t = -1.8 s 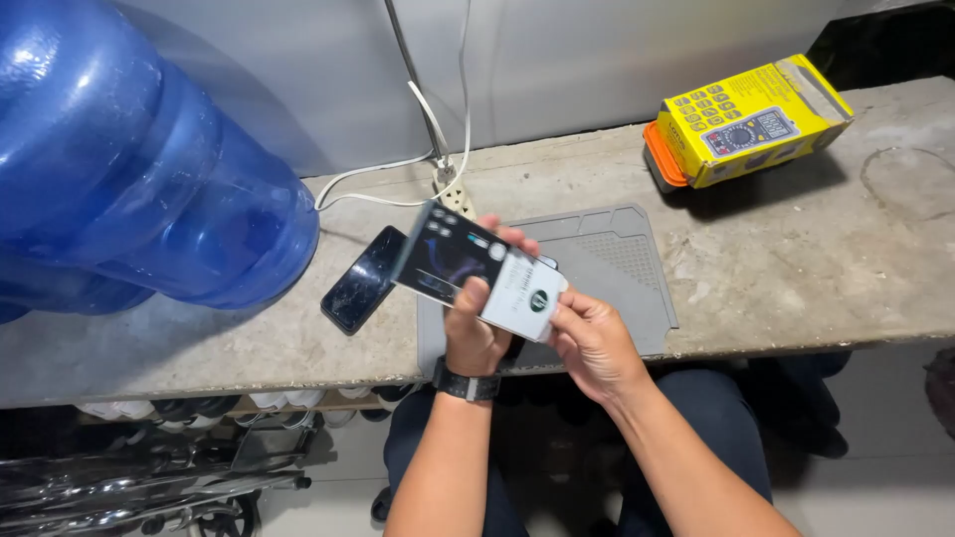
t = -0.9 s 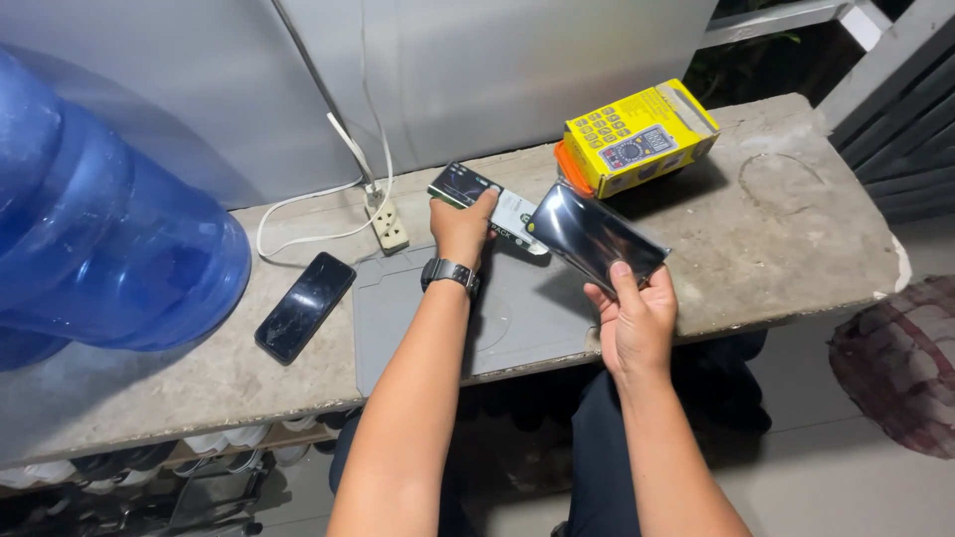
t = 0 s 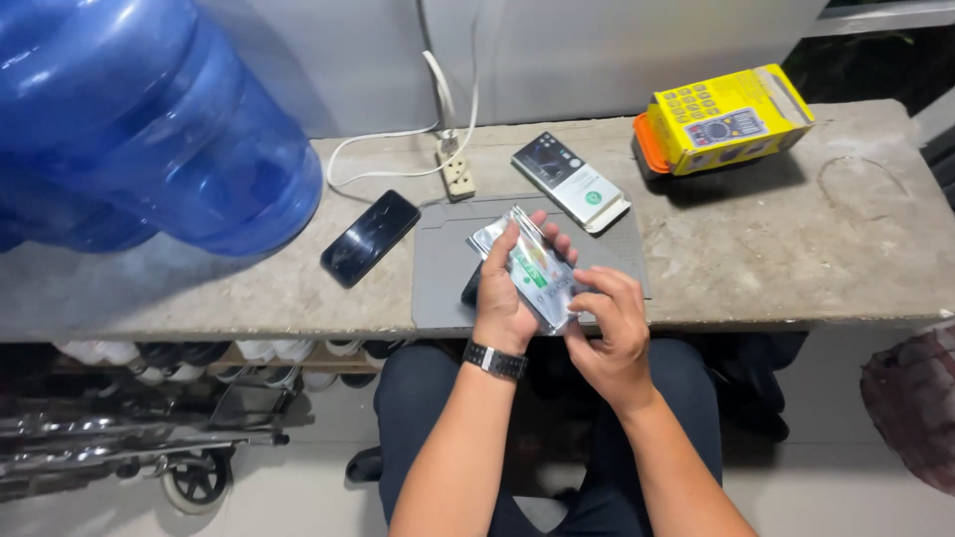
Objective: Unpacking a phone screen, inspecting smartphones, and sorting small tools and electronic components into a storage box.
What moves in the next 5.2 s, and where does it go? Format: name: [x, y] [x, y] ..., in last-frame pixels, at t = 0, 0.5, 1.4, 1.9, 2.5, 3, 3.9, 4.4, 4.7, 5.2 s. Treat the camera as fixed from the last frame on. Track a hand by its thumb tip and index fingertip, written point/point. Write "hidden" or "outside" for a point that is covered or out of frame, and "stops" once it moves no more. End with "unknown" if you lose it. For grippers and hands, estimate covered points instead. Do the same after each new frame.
silver anti-static bag: [527, 268] [503, 255] [504, 256] [515, 264] [503, 261] [494, 259] [505, 230] [519, 228] [519, 241] [512, 252]
replacement phone screen: [527, 268] [497, 251] [499, 255] [511, 262] [499, 259] [488, 255] [502, 226] [517, 226] [517, 240] [513, 253]
left hand: [516, 222]/[543, 214] [495, 216]/[497, 183] [466, 225]/[478, 197] [450, 233]/[479, 205] [439, 228]/[471, 195] [431, 231]/[469, 192] [478, 207]/[514, 169] [476, 200]/[523, 168] [441, 191]/[493, 157] [455, 214]/[459, 214]
right hand: [570, 311]/[571, 309] [570, 318]/[579, 293] [563, 290]/[561, 280] [566, 285]/[564, 289] [563, 281]/[578, 278] [543, 289]/[546, 276] [540, 270]/[539, 268] [548, 266]/[548, 264] [555, 273]/[555, 272] [569, 264]/[571, 265]

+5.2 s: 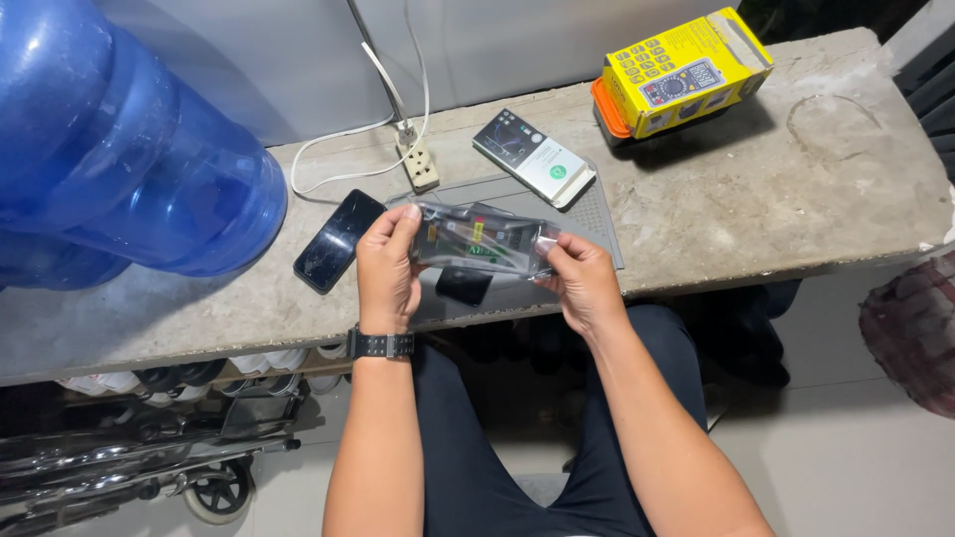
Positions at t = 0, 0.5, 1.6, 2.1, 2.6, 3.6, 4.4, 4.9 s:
silver anti-static bag: [477, 240] [478, 240] [428, 223] [431, 193] stops
replacement phone screen: [479, 240] [488, 239] [586, 221] [584, 222] [580, 225] [625, 219] [580, 219] [587, 219]
clear film with green label: hidden hidden [571, 225] [571, 228] [583, 236] [547, 219] stops
left hand: [415, 209]/[419, 208] [401, 216]/[404, 221] [369, 207]/[374, 212] [416, 216]/[377, 189] [564, 257]/[567, 241] [526, 231]/[526, 212] [527, 245]/[532, 237] [497, 250]/[479, 232]
right hand: [538, 244]/[540, 245] [558, 233]/[554, 236] [600, 221]/[630, 206] [598, 218]/[628, 201] [623, 214]/[622, 209] [676, 210]/[678, 206] [602, 225]/[579, 188] [612, 209]/[573, 206]

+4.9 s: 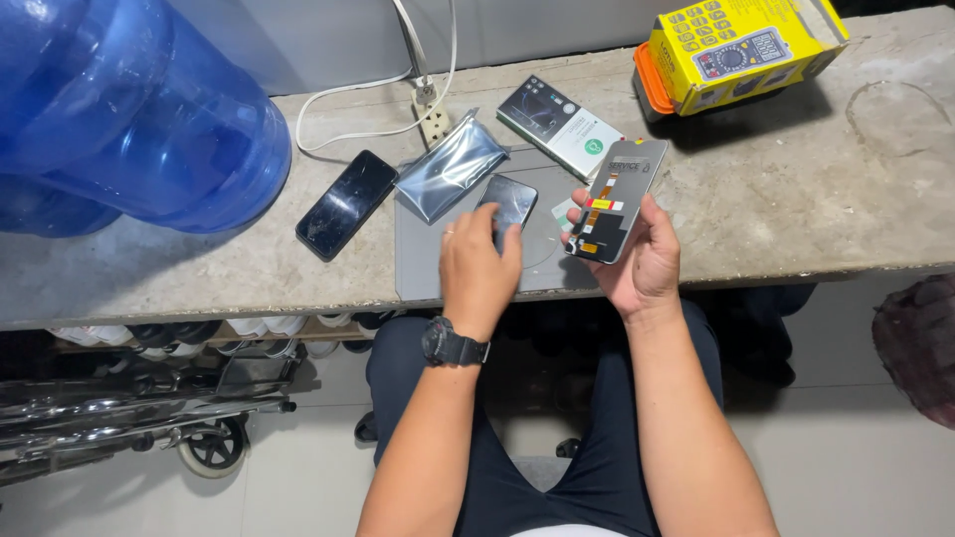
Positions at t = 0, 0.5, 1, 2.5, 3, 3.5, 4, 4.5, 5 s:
replacement phone screen: [616, 201] [590, 210] [535, 215] [491, 214] [498, 200] [499, 200] [491, 201] stops
blue-backed smartphone: [503, 213] [506, 222] [498, 202] [485, 220] [490, 199] [493, 198] [486, 204] stops
left hand: [515, 228]/[497, 207] [507, 241]/[472, 206] [500, 205]/[505, 188] [476, 198]/[497, 187] [487, 195]/[503, 170] [486, 199]/[504, 164] [475, 192]/[500, 165] [472, 196]/[495, 178] [481, 212]/[488, 196]
right hand: [646, 193]/[603, 186] [612, 198]/[572, 201] [519, 243]/[552, 196] [532, 249]/[536, 219] [534, 243]/[544, 210] [536, 243]/[549, 211] [530, 244]/[541, 213] [528, 247]/[534, 217] [489, 272]/[525, 207]

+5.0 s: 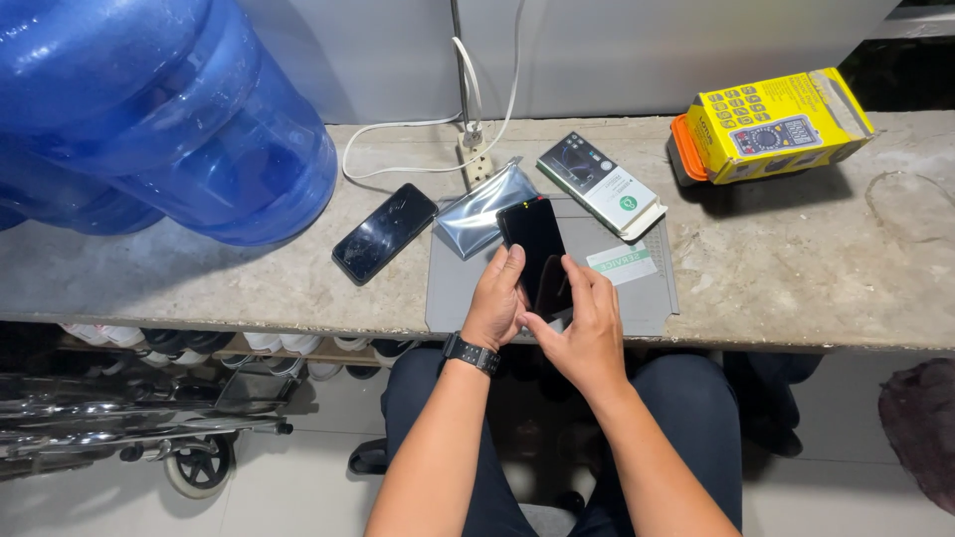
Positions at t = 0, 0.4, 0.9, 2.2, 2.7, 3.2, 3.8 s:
replacement phone screen: [537, 255] [539, 259] hidden [611, 184] stops
clear film with green label: [622, 263] [622, 263] [622, 263] [606, 266] [611, 267] [564, 161] [507, 185]
left hand: [513, 256]/[519, 241] [508, 251]/[518, 237] [505, 237]/[537, 226] [499, 231]/[544, 226] [498, 230]/[544, 226] [508, 230]/[549, 229] [517, 234]/[542, 232]
right hand: [525, 317]/[567, 258] [533, 307]/[571, 255] [605, 247]/[623, 226] [635, 289]/[601, 253] [644, 291]/[603, 251] [561, 151]/[557, 144] [515, 166]/[519, 170]

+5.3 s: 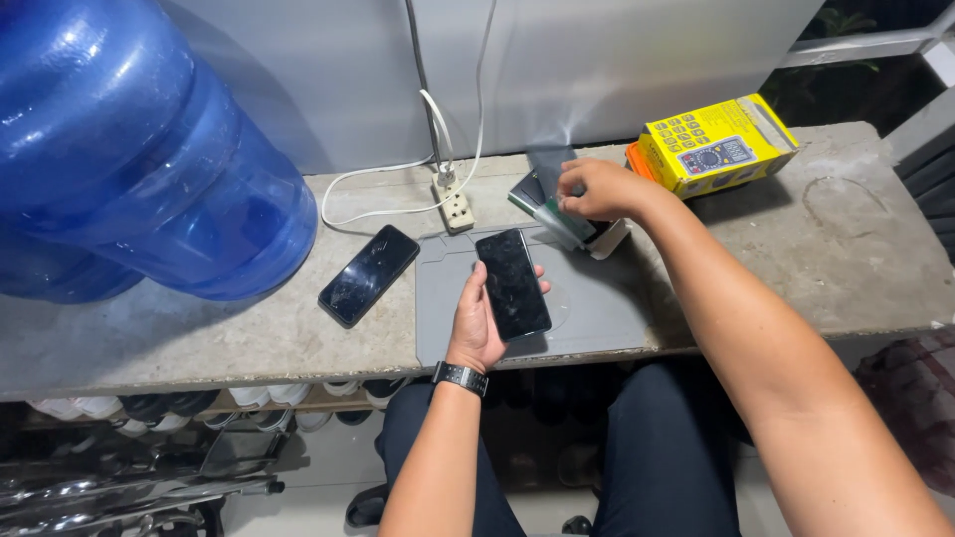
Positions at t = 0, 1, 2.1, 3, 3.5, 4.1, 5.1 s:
silver anti-static bag: [558, 186] [537, 176] [490, 199] [502, 211] stops
clear film with green label: [564, 206] [529, 202] [500, 220] stops
blue-backed smartphone: [513, 283] [512, 283] [496, 282] [483, 284] [483, 280] [502, 283] [501, 291]
left hand: [481, 261]/[520, 256] [480, 258]/[517, 253] [484, 262]/[509, 255] [457, 266]/[499, 253] [474, 269]/[488, 253] [520, 283]/[483, 249] [488, 281]/[514, 267]
right hand: [564, 205]/[564, 205] [533, 183]/[538, 186] [512, 201]/[523, 173] [511, 306]/[505, 300] [505, 326]/[499, 319] [529, 328]/[519, 310] [542, 289]/[539, 277]

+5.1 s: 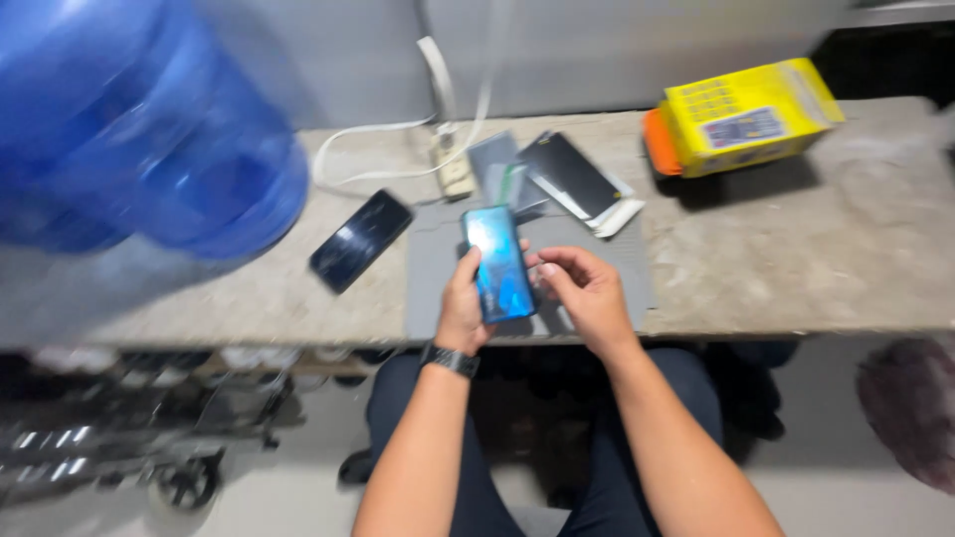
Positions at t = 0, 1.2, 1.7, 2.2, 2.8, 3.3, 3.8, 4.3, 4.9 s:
blue-backed smartphone: [498, 264] [543, 288] stops
yellow multimeter box: [748, 118] [851, 202] [859, 241] [840, 242] stops
orange container lid: [660, 143] [660, 143] [660, 143] [694, 135] [707, 172] [705, 175] [703, 173] [705, 172] [719, 143]
black storage container: [661, 170] [661, 170] [661, 170] [696, 159] [708, 193] [705, 196] [702, 197] [703, 195] [681, 194]
left hand: [485, 254]/[514, 240] [557, 279]/[526, 237] [559, 276]/[523, 235] [557, 276]/[521, 241] [545, 277]/[512, 242] [538, 273]/[515, 248] [646, 261]/[632, 215] [652, 258]/[640, 196] [678, 261]/[670, 203]
right hand: [541, 266]/[538, 252] [793, 246]/[801, 204] [746, 236]/[746, 225] [672, 174]/[674, 172] [677, 215]/[680, 219] [670, 221]/[676, 217] [664, 218]/[673, 217] [664, 212]/[672, 209] [739, 153]/[742, 146]

